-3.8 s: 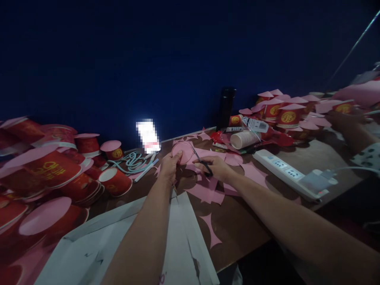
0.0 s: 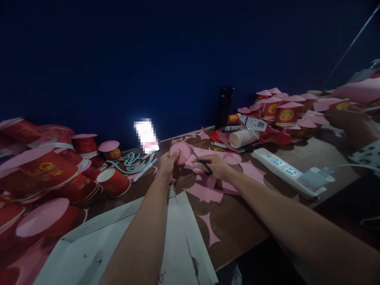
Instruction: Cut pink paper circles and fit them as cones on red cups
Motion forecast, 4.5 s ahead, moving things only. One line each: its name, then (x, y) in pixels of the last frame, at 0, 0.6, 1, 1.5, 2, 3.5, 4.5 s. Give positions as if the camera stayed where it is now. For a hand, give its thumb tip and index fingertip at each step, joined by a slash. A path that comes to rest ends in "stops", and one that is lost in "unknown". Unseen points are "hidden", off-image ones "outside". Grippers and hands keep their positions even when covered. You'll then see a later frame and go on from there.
black-handled scissors: (200, 161) (200, 161) (200, 162) (200, 162) (200, 161) (200, 159) (185, 147)
pink paper circle: (180, 153) (179, 153) (179, 153) (180, 154) hidden (178, 153) (167, 152)
right hand: (194, 166)/(192, 163) (194, 167)/(192, 164) (193, 168)/(191, 164) (194, 167)/(192, 164) (194, 166)/(191, 164) (195, 163)/(193, 162) (178, 150)/(179, 150)

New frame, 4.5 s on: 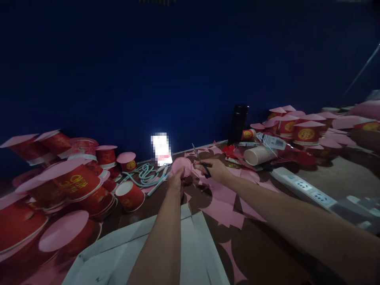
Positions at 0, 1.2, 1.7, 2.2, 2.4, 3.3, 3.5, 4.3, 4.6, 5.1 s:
black-handled scissors: (202, 164) (198, 173) stops
right hand: (195, 167)/(195, 166) (194, 177)/(190, 174) stops

